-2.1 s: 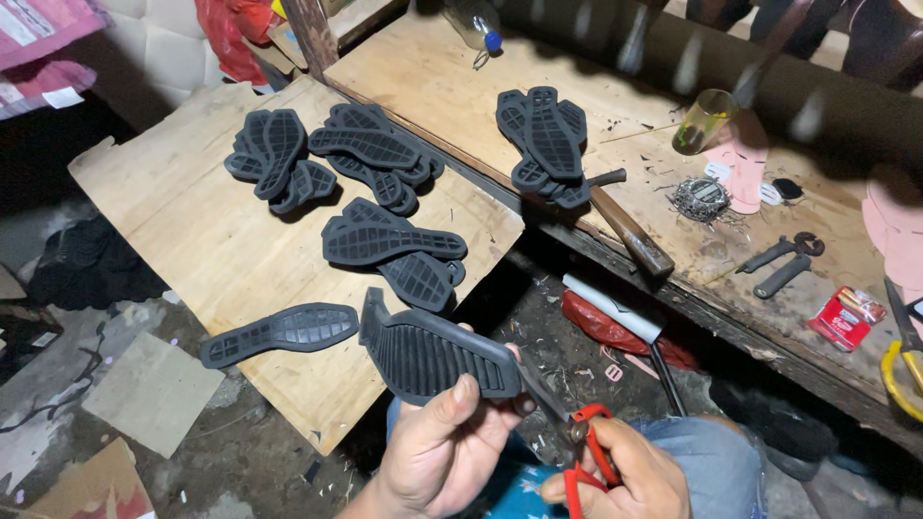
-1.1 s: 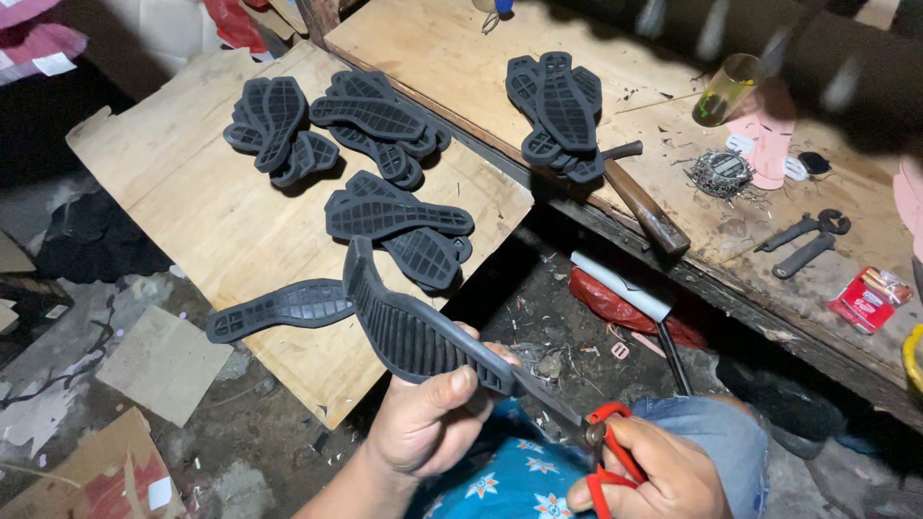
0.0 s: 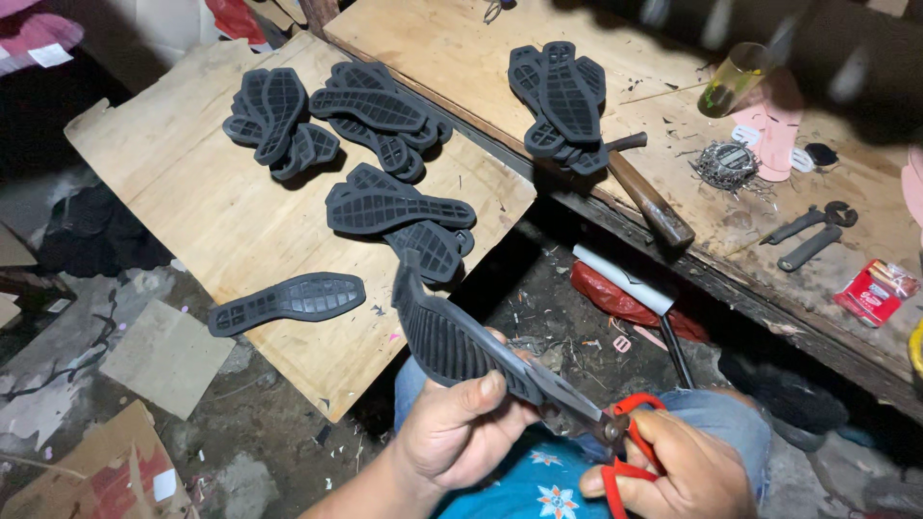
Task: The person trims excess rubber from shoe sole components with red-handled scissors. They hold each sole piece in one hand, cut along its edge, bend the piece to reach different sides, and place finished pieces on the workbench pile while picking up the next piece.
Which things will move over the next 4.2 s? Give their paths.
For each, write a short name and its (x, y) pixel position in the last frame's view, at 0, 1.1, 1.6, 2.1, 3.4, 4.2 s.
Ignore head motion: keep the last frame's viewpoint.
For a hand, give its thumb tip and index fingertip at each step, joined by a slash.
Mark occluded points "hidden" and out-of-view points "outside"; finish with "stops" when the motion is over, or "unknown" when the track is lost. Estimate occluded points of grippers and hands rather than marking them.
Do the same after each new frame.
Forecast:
red-handled scissors: (609, 430) (591, 422) (590, 430) (596, 429) (620, 436) (608, 379)
black rubber shoe sole: (447, 340) (456, 344) (460, 342) (445, 339) (424, 334) (467, 335)
left hand: (489, 384)/(502, 347) (487, 368)/(531, 351) (479, 369)/(512, 347) (475, 374)/(489, 338) (482, 387)/(494, 357) (476, 341)/(468, 298)
right hand: (600, 496)/(623, 439) (562, 480)/(597, 424) (568, 488)/(600, 435) (577, 488)/(610, 434) (618, 509)/(639, 443) (571, 440)/(577, 376)

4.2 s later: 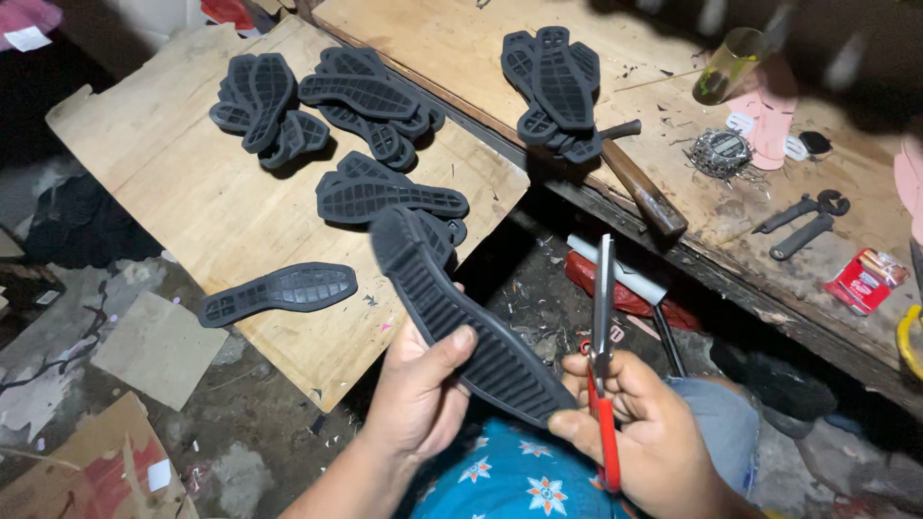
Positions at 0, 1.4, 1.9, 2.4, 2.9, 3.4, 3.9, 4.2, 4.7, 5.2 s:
red-handled scissors: (600, 368) (582, 393) (587, 397) (603, 394) (606, 389) (674, 303) (681, 335) (635, 360) (602, 366) (629, 358)
black rubber shoe sole: (459, 324) (380, 292) (384, 304) (398, 369) (417, 383) (568, 427) (513, 330) (479, 344) (497, 374) (504, 361)
left hand: (467, 331)/(460, 288) (431, 328)/(417, 294) (458, 353)/(446, 321) (317, 265)/(385, 223) (403, 288)/(493, 301) (542, 365)/(631, 439) (449, 313)/(472, 279) (441, 318)/(465, 271) (480, 355)/(499, 299) (491, 341)/(499, 304)
right hand: (563, 428)/(569, 365) (588, 457)/(608, 387) (594, 464)/(607, 397) (606, 434)/(598, 392) (597, 436)/(588, 393) (624, 349)/(632, 314) (634, 381)/(642, 349) (608, 410)/(640, 356) (599, 408)/(637, 352) (606, 405)/(649, 349)

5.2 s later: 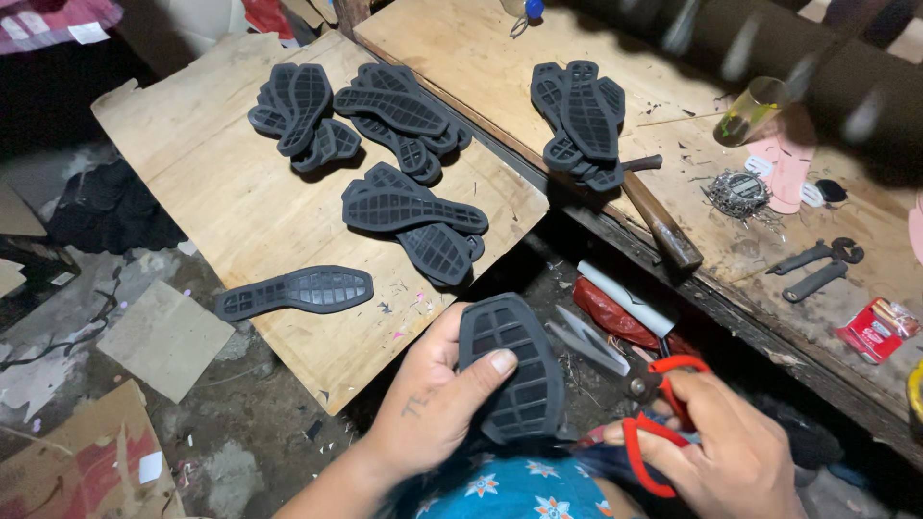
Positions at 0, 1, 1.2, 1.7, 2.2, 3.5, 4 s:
red-handled scissors: (639, 386) (641, 395) (642, 400) (670, 410) (633, 434) (608, 418) (629, 421)
black rubber shoe sole: (516, 378) (501, 414) (502, 414) (450, 244) (405, 214) stops
black rubber shoe sole: (294, 291) (294, 291) (294, 291) (294, 291) (292, 295) (454, 383) (486, 358)
left hand: (506, 356)/(515, 321) (491, 414)/(529, 358) (491, 415)/(527, 360) (397, 228)/(385, 212) (353, 276)/(322, 230) (433, 346)/(488, 300) (509, 372)/(485, 338)
right hand: (612, 432)/(660, 379) (664, 443)/(696, 386) (654, 449)/(689, 396) (644, 446)/(670, 419) (603, 459)/(612, 415) (593, 460)/(595, 405) (609, 493)/(638, 419)

